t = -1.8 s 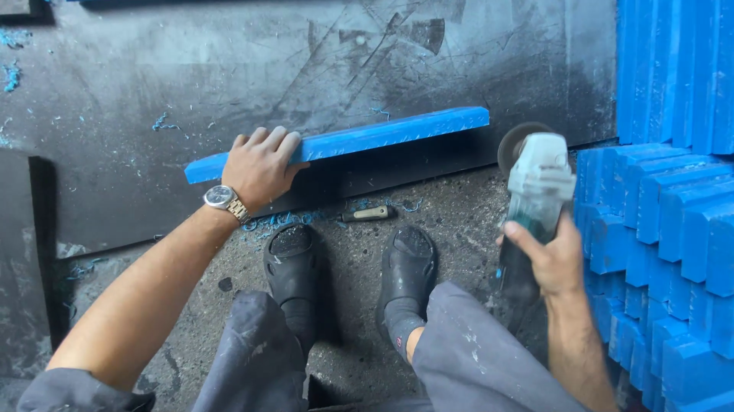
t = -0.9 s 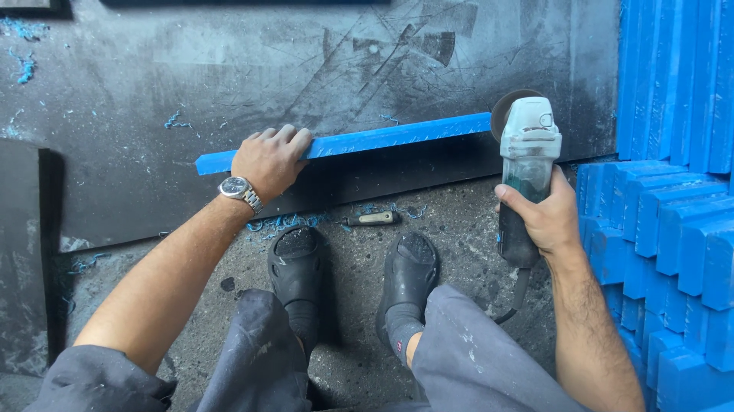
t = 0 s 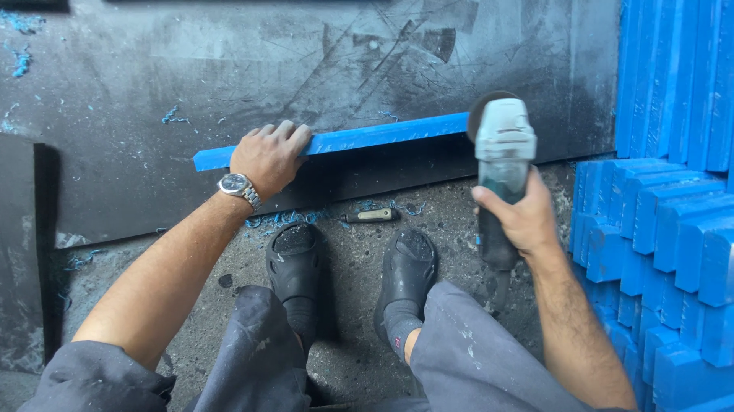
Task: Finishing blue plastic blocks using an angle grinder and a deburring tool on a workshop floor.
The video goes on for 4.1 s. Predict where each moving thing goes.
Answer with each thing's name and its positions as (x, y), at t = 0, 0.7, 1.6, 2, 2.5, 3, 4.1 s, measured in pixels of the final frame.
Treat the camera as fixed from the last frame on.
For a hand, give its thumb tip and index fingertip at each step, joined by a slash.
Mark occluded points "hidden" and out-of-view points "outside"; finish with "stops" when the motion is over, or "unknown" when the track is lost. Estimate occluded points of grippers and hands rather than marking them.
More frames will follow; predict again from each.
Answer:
blue plastic block with two holes: (346, 140) (363, 142) (393, 145) (396, 143) (395, 147) (389, 145) (403, 134)
angle grinder: (501, 179) (532, 195) (462, 199) (486, 195) (526, 196) (393, 206) (448, 195)
left hand: (302, 155)/(303, 134) (321, 158)/(321, 136) (300, 158)/(310, 146) (303, 159)/(311, 145) (301, 162)/(307, 145) (290, 159)/(294, 145) (289, 176)/(287, 157)
right hand: (480, 190)/(498, 170) (513, 200)/(521, 185) (443, 212)/(460, 189) (462, 207)/(480, 184) (508, 196)/(514, 184) (385, 230)/(396, 199) (430, 214)/(440, 190)

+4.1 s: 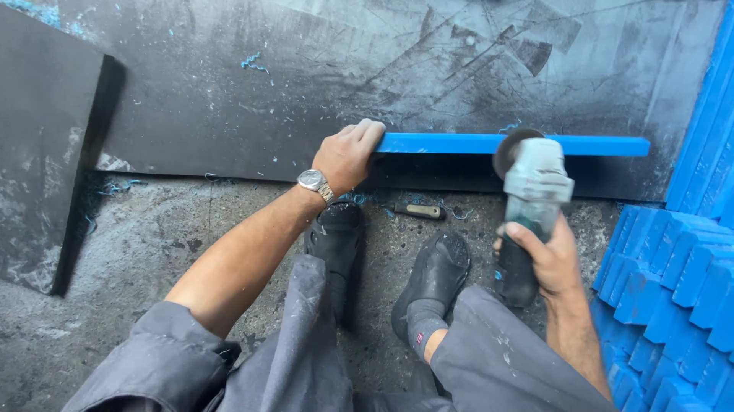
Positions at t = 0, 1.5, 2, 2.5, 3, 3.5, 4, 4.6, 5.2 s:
blue plastic block with two holes: (502, 144) (509, 149) (509, 149) (512, 145) (512, 145) (514, 148) (518, 148) (509, 150) (515, 148)
angle grinder: (529, 215) (441, 201) (490, 213) (417, 200) (427, 196) (416, 213) (511, 223) (542, 224) (511, 222)
left hand: (371, 152)/(379, 133) (381, 156)/(383, 131) (378, 154)/(382, 129) (373, 154)/(378, 129) (379, 152)/(380, 128) (376, 152)/(382, 128) (386, 155)/(389, 132) (369, 157)/(384, 134) (398, 147)/(417, 133)
right hand: (508, 228)/(518, 207) (423, 227)/(442, 193) (465, 230)/(478, 204) (402, 230)/(422, 193) (411, 223)/(430, 190) (405, 237)/(420, 203) (497, 238)/(497, 214) (538, 228)/(532, 214) (500, 243)/(506, 216)

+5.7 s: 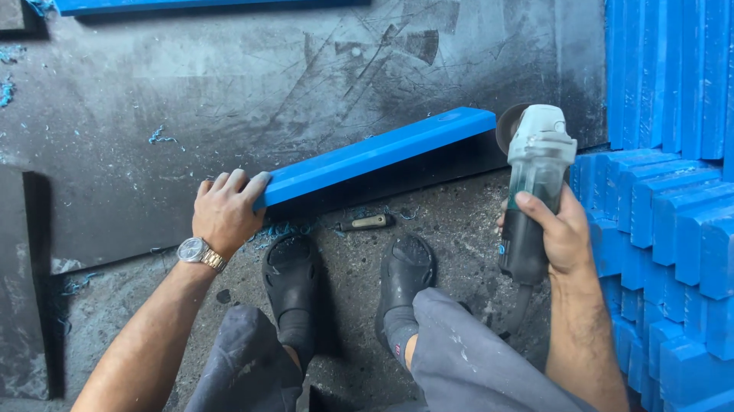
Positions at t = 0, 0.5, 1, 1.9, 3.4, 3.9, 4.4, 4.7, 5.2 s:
blue plastic block with two holes: (365, 158) (367, 149) (371, 147) outside (509, 159) (500, 161) (469, 158) (484, 145) (480, 162)
angle grinder: (533, 190) (396, 229) (574, 191) (616, 253) (650, 330) (672, 336) (645, 330) (550, 319) (556, 316)
left hand: (259, 204)/(267, 176) (265, 210)/(268, 170) (268, 199)/(262, 174) outside (498, 206)/(582, 167) (500, 208)/(575, 165) (496, 210)/(555, 162) (497, 225)/(526, 161) (515, 253)/(555, 192)
right hand: (519, 199)/(520, 181) (395, 261)/(399, 216) (561, 198)/(563, 181) (592, 284)/(592, 240) (587, 400)/(611, 314) (601, 403)/(629, 318) (581, 406)/(609, 315) outside/(552, 321) (533, 409)/(558, 324)

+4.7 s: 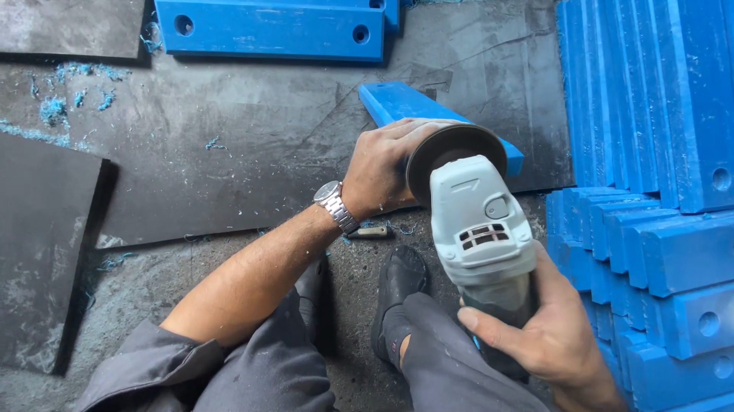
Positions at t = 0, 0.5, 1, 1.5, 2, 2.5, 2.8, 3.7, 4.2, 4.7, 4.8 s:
blue plastic block with two holes: (430, 124) (427, 127) (428, 136) (430, 139) (430, 142) (436, 142) (438, 143) (280, 178) (299, 175) (328, 175) (332, 173)
angle grinder: (484, 246) (490, 252) (554, 261) (503, 265) (551, 264) (530, 286) (531, 288) (518, 256) (488, 241) (478, 240) (478, 242)
left hand: (444, 177)/(451, 129) (453, 188)/(462, 137) (444, 190)/(470, 148) (456, 205)/(466, 155) (447, 195)/(465, 147) (458, 197)/(471, 155) (461, 198)/(474, 155) (162, 237)/(197, 213) (230, 226)/(223, 219) (248, 199)/(232, 187) (245, 198)/(228, 180)
right hand: (470, 318)/(487, 251) (481, 324)/(494, 260) (524, 323)/(539, 264) (488, 339)/(498, 278) (528, 325)/(538, 266) (533, 362)/(531, 291) (536, 361)/(533, 294) (501, 294)/(529, 251) (468, 283)/(506, 250) (459, 275)/(488, 249) (459, 276)/(484, 250)

